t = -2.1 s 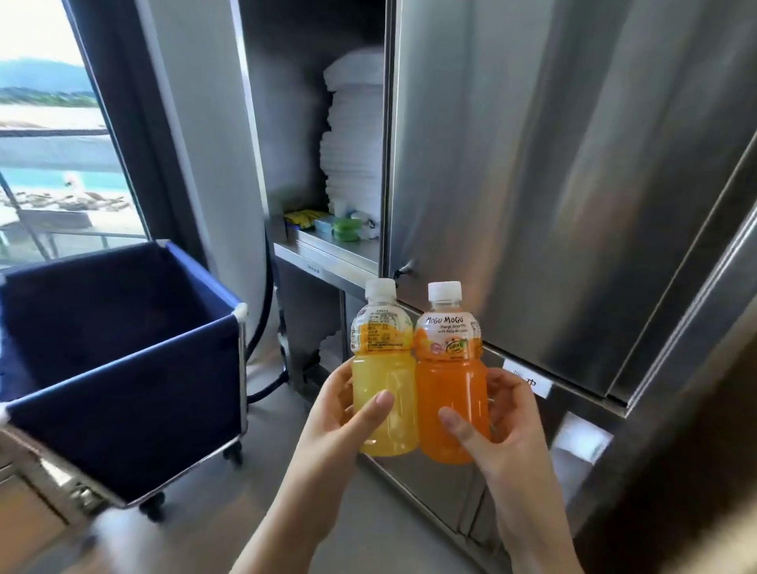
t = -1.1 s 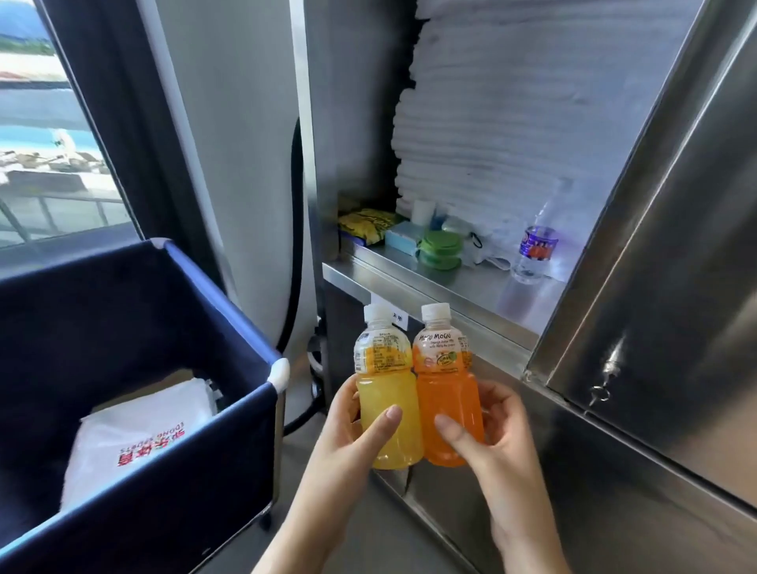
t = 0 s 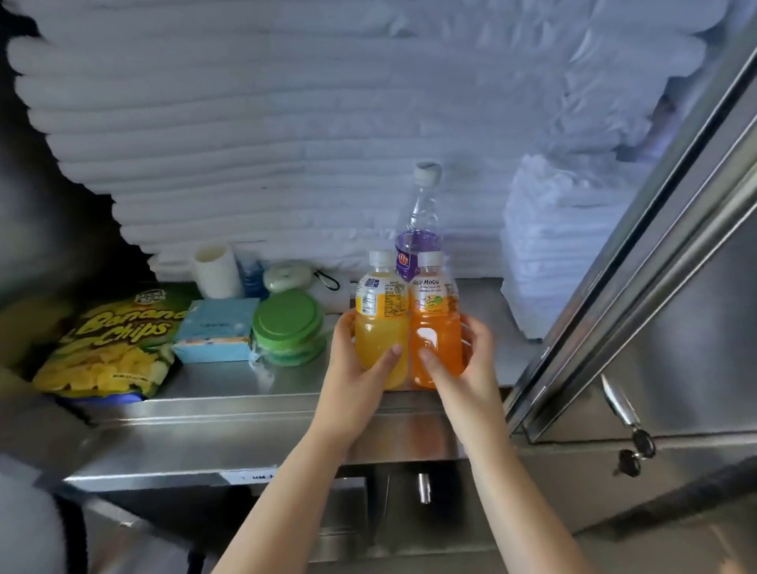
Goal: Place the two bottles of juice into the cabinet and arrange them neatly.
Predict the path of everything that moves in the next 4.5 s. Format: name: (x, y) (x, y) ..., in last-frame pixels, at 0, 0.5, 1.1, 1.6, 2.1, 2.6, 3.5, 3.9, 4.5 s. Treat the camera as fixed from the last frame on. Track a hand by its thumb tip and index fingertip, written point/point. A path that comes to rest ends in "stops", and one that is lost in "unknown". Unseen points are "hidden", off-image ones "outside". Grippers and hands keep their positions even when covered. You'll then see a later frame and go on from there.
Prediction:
orange juice bottle: (435, 323) (436, 321) (434, 327) (434, 324) (435, 320) (450, 319) (432, 320) stops
left hand: (400, 343)/(373, 310) (402, 354)/(358, 312) (407, 357)/(352, 303) (386, 358)/(354, 303) (388, 359)/(358, 304) (384, 359)/(355, 305) (392, 358)/(352, 310) (390, 355)/(350, 312) (390, 356)/(357, 324)
right hand: (420, 347)/(454, 312) (420, 356)/(458, 314) (408, 357)/(462, 314) (422, 359)/(460, 319) (406, 349)/(460, 311) (440, 353)/(451, 318) (404, 348)/(449, 331) stops

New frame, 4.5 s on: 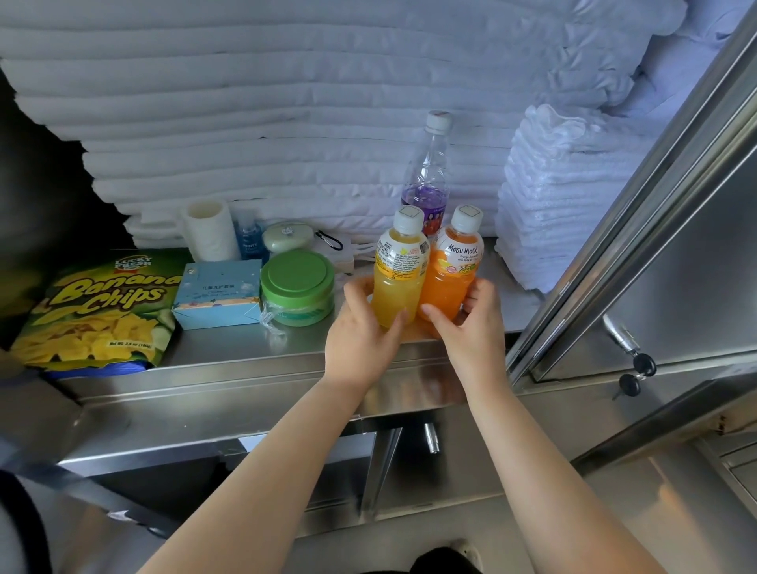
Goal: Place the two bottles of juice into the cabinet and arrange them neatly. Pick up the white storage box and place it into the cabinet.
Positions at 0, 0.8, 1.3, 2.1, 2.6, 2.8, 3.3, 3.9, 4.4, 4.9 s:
yellow juice bottle: (400, 271) (400, 277) (398, 270) (411, 240) (403, 252) (403, 252) (403, 252) hidden hidden hidden
orange juice bottle: (452, 270) (454, 269) (452, 268) (459, 242) (454, 248) (454, 248) (454, 248) hidden hidden hidden
left hand: (405, 309)/(370, 280) (430, 311)/(368, 263) (413, 307)/(369, 261) (429, 278)/(385, 239) (423, 310)/(381, 267) (417, 333)/(397, 303) outside outside outside outside
right hand: (422, 303)/(460, 279) (422, 304)/(461, 280) (424, 301)/(462, 279) (432, 281)/(466, 251) (440, 322)/(455, 303) (439, 353)/(453, 314) outside outside outside outside

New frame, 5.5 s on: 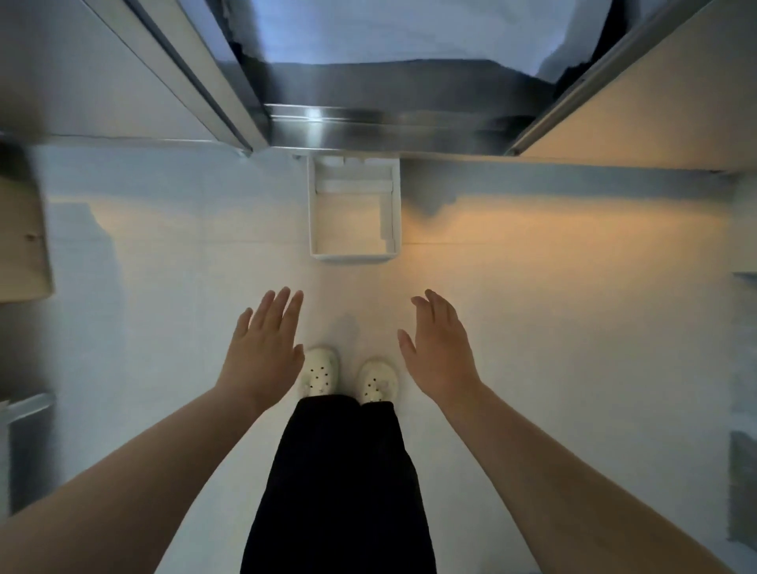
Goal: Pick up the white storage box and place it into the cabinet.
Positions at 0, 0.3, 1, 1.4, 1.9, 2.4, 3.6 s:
white storage box: (355, 207) (355, 207) (360, 210) (349, 244) (334, 242) hidden hidden
left hand: (300, 339)/(294, 287) (322, 290)/(324, 255) (320, 267)/(333, 260) (307, 277)/(323, 267) (210, 329)/(263, 310) unknown
right hand: (401, 325)/(416, 294) (384, 282)/(391, 255) (394, 272)/(383, 262) (398, 286)/(381, 272) (457, 353)/(406, 321) unknown

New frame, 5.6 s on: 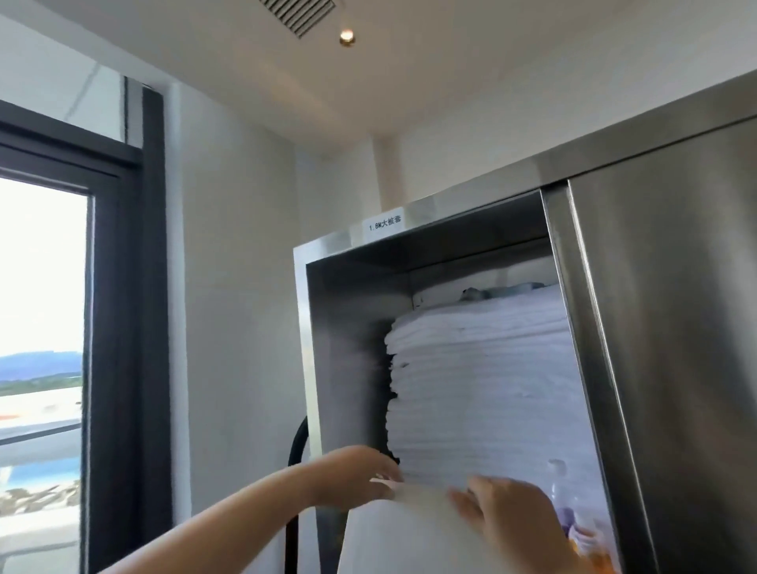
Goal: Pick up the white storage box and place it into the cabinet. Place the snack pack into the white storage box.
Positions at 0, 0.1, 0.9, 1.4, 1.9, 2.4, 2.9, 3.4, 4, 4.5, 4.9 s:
white storage box: (416, 535) (412, 507) (325, 337) (298, 348) (321, 426) outside outside outside outside outside outside
left hand: (396, 483)/(405, 475) (384, 440)/(391, 434) (331, 317)/(317, 310) (376, 308)/(351, 297) (317, 417)/(300, 401) (346, 563)/(323, 528) outside outside/(407, 568) outside/(423, 539) outside/(421, 544) (435, 554)/(434, 557)
right hand: (456, 543)/(488, 528) (442, 457)/(476, 462) (417, 234)/(443, 261) (351, 282)/(379, 293) (397, 334)/(423, 361) (424, 545)/(469, 554) outside outside outside outside/(490, 560) outside

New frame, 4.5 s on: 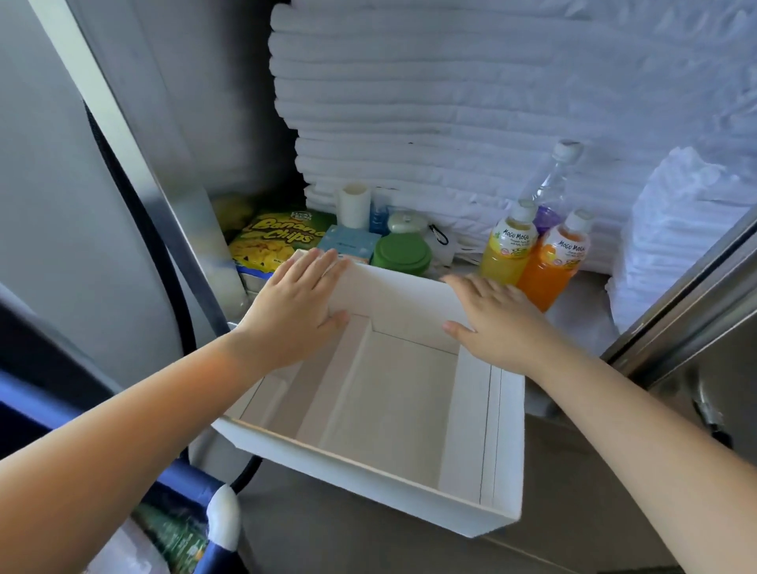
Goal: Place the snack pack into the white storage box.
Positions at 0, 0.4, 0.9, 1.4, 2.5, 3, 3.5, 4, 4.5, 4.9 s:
white storage box: (384, 396) (389, 414) (409, 421) (408, 408) (411, 415) (411, 415) (413, 414) (415, 406) stops
banana chips snack pack: (276, 241) (276, 241) (276, 241) (276, 241) (276, 241) (276, 241) (276, 241) (276, 241) (290, 244) (291, 244)
round green-lidded jar: (401, 256) (401, 256) (401, 256) (396, 253) (393, 250) (391, 244) (384, 258) stops
left hand: (348, 308)/(344, 257) (363, 269)/(359, 268) (373, 263)/(355, 273) (367, 262)/(346, 274) (365, 264)/(352, 270) (363, 266)/(350, 272) (359, 266)/(349, 274) (309, 218)/(318, 214) (321, 257)/(273, 217) (320, 262)/(280, 220)
right hand: (441, 317)/(441, 272) (438, 301)/(454, 293) (406, 255)/(413, 239) (390, 267)/(391, 226) (389, 276)/(393, 233) (384, 244)/(389, 215) (355, 268)/(337, 244) (361, 255)/(351, 235) (351, 251)/(342, 232) (350, 249)/(341, 234)

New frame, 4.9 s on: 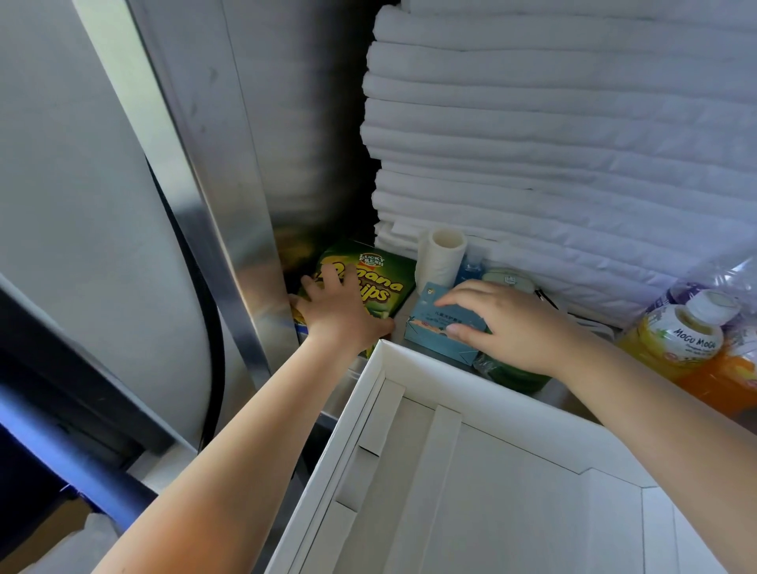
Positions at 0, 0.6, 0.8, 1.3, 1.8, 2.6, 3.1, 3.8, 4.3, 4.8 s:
banana chips snack pack: (357, 292) (350, 261) (348, 239) (397, 201) (452, 356) (473, 500) (449, 483) outside outside outside
left hand: (392, 319)/(347, 263) (383, 301)/(347, 217) (383, 287)/(352, 193) (424, 271)/(390, 164) (492, 437)/(452, 311) outside/(461, 442) (443, 565)/(448, 432) outside/(517, 566) outside outside
right hand: (446, 323)/(432, 298) (451, 313)/(435, 286) (454, 307)/(440, 278) (489, 263)/(480, 222) (487, 356)/(473, 282) outside/(483, 401) (506, 514)/(467, 390) (546, 527)/(489, 500) (547, 514)/(471, 504) (535, 518)/(467, 483)

